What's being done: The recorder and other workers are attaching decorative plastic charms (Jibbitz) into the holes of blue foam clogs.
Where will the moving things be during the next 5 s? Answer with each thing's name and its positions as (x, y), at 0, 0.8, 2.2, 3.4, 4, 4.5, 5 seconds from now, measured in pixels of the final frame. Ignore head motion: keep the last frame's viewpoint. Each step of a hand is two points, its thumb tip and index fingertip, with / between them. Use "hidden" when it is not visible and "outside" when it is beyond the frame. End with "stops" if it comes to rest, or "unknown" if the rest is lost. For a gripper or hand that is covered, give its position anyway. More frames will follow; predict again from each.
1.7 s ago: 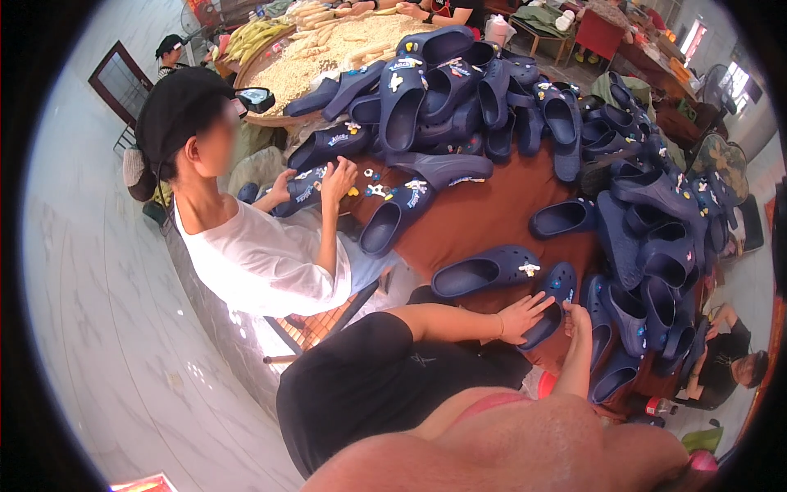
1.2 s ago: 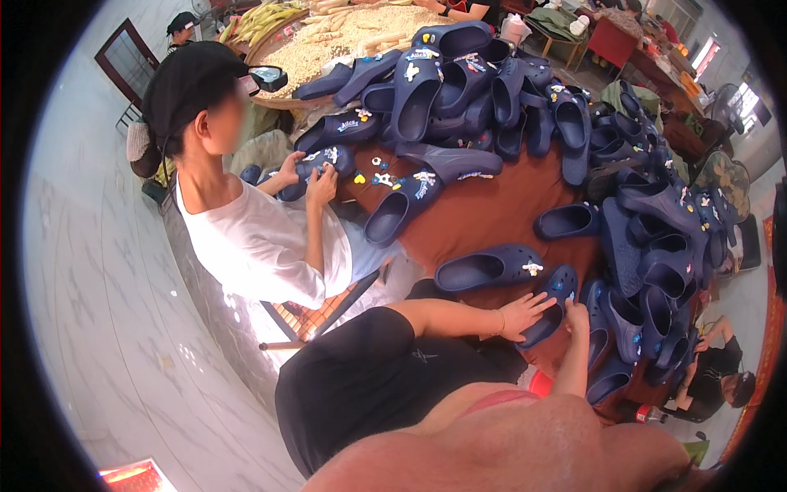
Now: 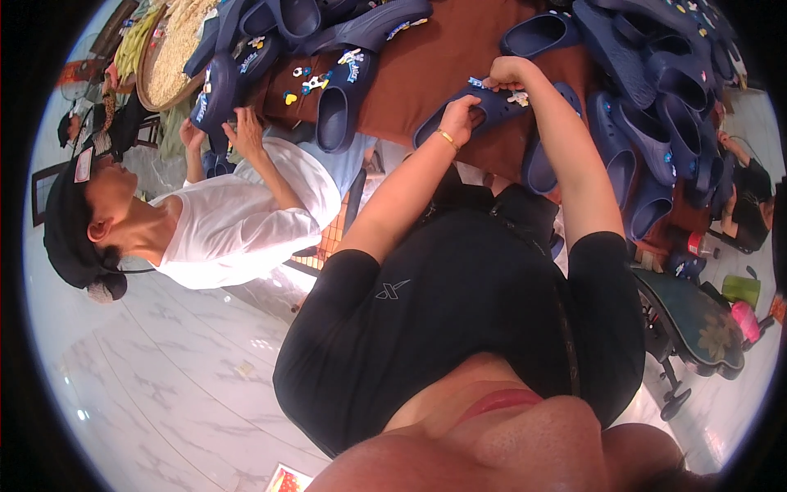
left hand: (478, 99)/(478, 99) (482, 98)/(486, 103) (494, 103)/(482, 107) (498, 108)/(485, 111) (494, 108)/(482, 111) (490, 106)/(478, 107) (471, 94)/(476, 118)
right hand: (483, 84)/(498, 91) (494, 78)/(508, 75) (577, 121)/(580, 130) (519, 88)/(518, 87) (516, 86)/(514, 76) (544, 108)/(555, 107) (539, 106)/(539, 104)

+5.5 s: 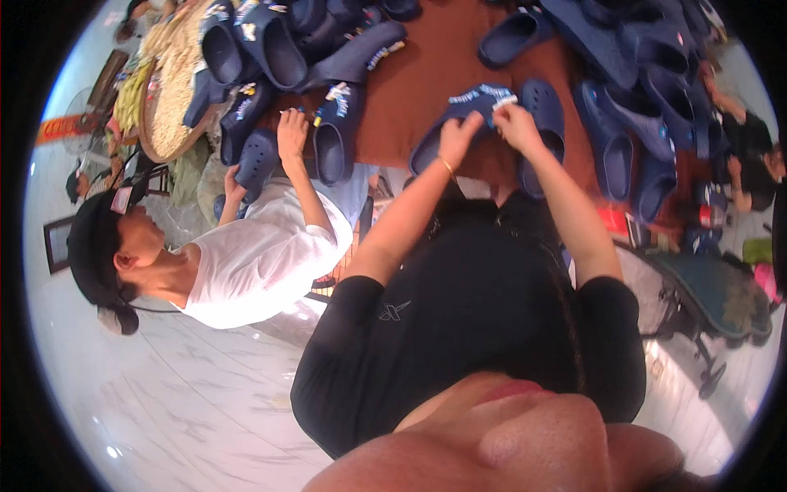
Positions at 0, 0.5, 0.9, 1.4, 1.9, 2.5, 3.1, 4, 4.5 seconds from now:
navy clog with white rabbit and lettering charms: (461, 121) (459, 126) (449, 125) (420, 84) (414, 68) stops
navy clog with small colorful charms: (541, 135) (541, 135) (541, 135) (541, 135) (562, 138) (515, 140) (500, 136) (488, 134) (480, 132)
navy foam clog: (606, 139) (606, 139) (606, 139) (606, 139) (606, 139) (610, 143) (577, 150) (592, 154) (592, 154)
round blue charm: hidden hidden hidden hidden hidden hidden (556, 103) (527, 111) (511, 116)
left hand: (476, 121)/(471, 129) (499, 128)/(481, 133) (481, 115)/(467, 124) (452, 113)/(430, 95) (417, 120)/(421, 100) (485, 148)/(475, 121) (460, 142)/(460, 127) (497, 147)/(489, 142) (492, 148)/(490, 135)
right hand: (494, 118)/(496, 121) (497, 122)/(506, 123) (499, 140)/(502, 142) (497, 156)/(502, 149) (541, 142)/(547, 132) (600, 148)/(616, 148) (558, 149)/(565, 158) (554, 99)/(555, 97) (512, 117)/(513, 112)

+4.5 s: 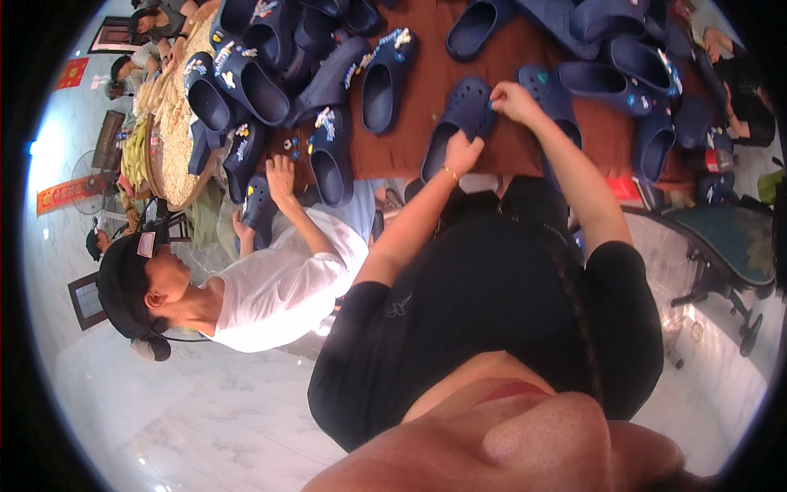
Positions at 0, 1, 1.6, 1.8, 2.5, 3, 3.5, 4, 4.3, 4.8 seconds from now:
left hand: (480, 140)/(477, 128) (480, 130)/(484, 124) (476, 126)/(485, 117) (475, 126)/(486, 114) (478, 132)/(487, 119) (478, 131)/(483, 123) (476, 121)/(483, 116) (477, 127)/(481, 123) stops
right hand: (495, 106)/(494, 100) (492, 108)/(496, 102) (498, 94)/(499, 99) (495, 97)/(495, 100) (490, 111)/(498, 100) (490, 111)/(494, 109) (536, 89)/(539, 84) (538, 86)/(543, 81) (542, 78)/(544, 74) (539, 74)/(541, 74)

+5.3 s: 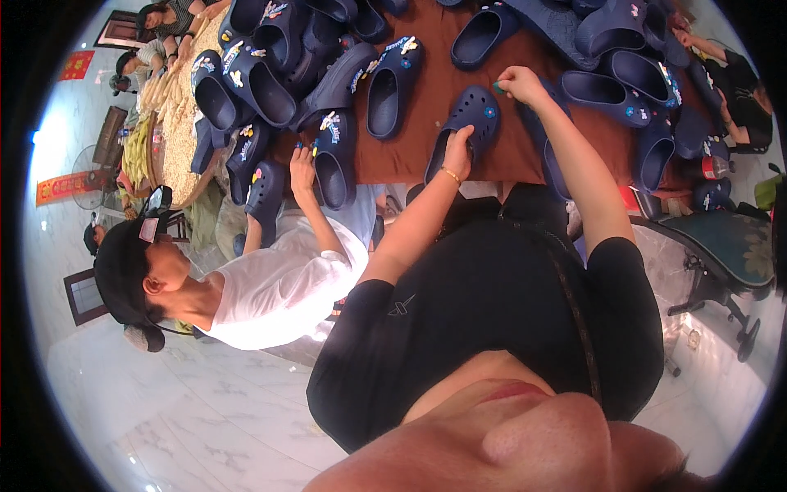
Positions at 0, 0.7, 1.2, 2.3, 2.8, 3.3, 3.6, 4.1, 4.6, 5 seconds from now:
navy clog with small colorful charms: (465, 133) (466, 136) (461, 130) (462, 138) (466, 137) (461, 138) (461, 140) (465, 133) (401, 60) (435, 135)
small green charm: (498, 87) (483, 103) (479, 96) (469, 105) (472, 100) (458, 100) (447, 100) (426, 101) stops
left hand: (471, 128)/(476, 120) (473, 132)/(479, 128) (467, 124)/(475, 122) (477, 134)/(477, 124) (473, 132)/(477, 126) (471, 130)/(474, 126) (472, 130)/(475, 127) (483, 129)/(479, 120) (404, 46)/(401, 35) (451, 133)/(439, 124)
right hand: (502, 86)/(504, 84) (489, 101)/(490, 93) (505, 95)/(508, 93) (480, 101)/(487, 100) (476, 101)/(491, 92) (475, 99)/(488, 86) (474, 99)/(488, 89) (488, 102)/(498, 94) (598, 111)/(599, 107) (626, 73)/(616, 82)

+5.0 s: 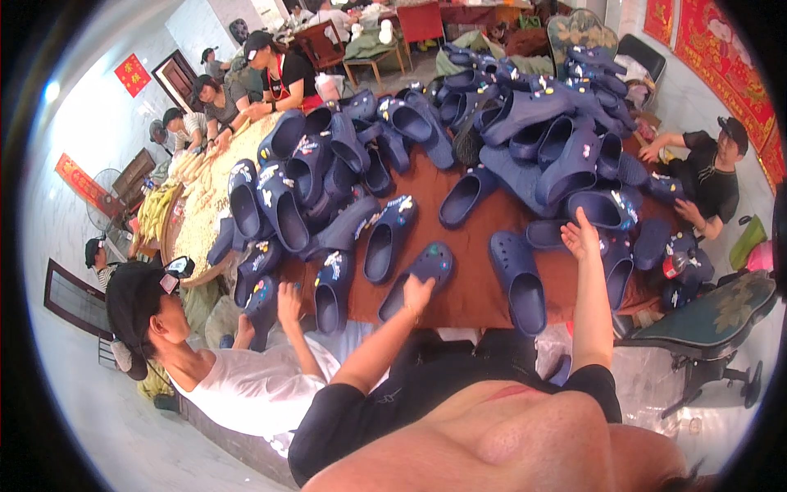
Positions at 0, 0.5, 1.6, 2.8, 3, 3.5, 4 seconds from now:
navy clog with small pink charms: (569, 166) (569, 166) (568, 158) (474, 259) (497, 241) stops
right hand: (580, 206)/(575, 216) (583, 178)/(574, 191) (555, 162)/(563, 175) (473, 285)/(482, 283) (488, 265)/(497, 263) (487, 232)/(490, 227) (480, 225)/(484, 224)

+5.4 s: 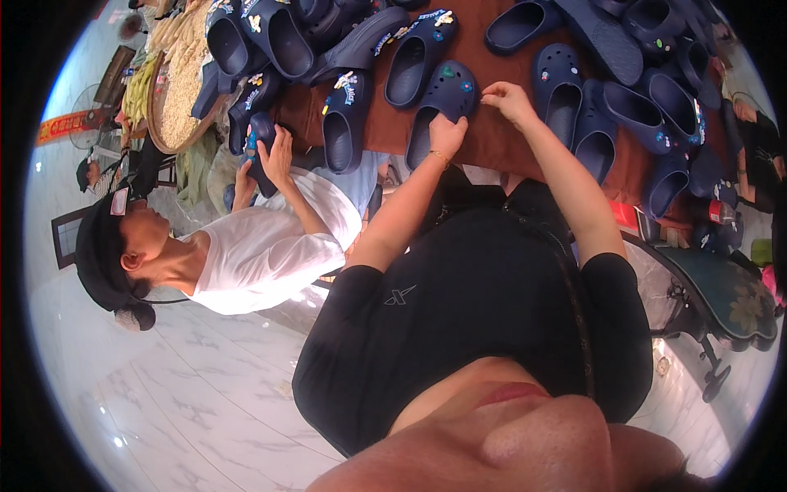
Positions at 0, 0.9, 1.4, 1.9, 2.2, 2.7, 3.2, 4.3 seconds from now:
right hand: (485, 100)/(485, 95) (475, 106)/(490, 101) (522, 83)/(528, 76) (555, 74)/(568, 71) (568, 73)/(576, 72) (575, 67)/(581, 69) (545, 77)/(551, 70) (545, 81)/(551, 72)

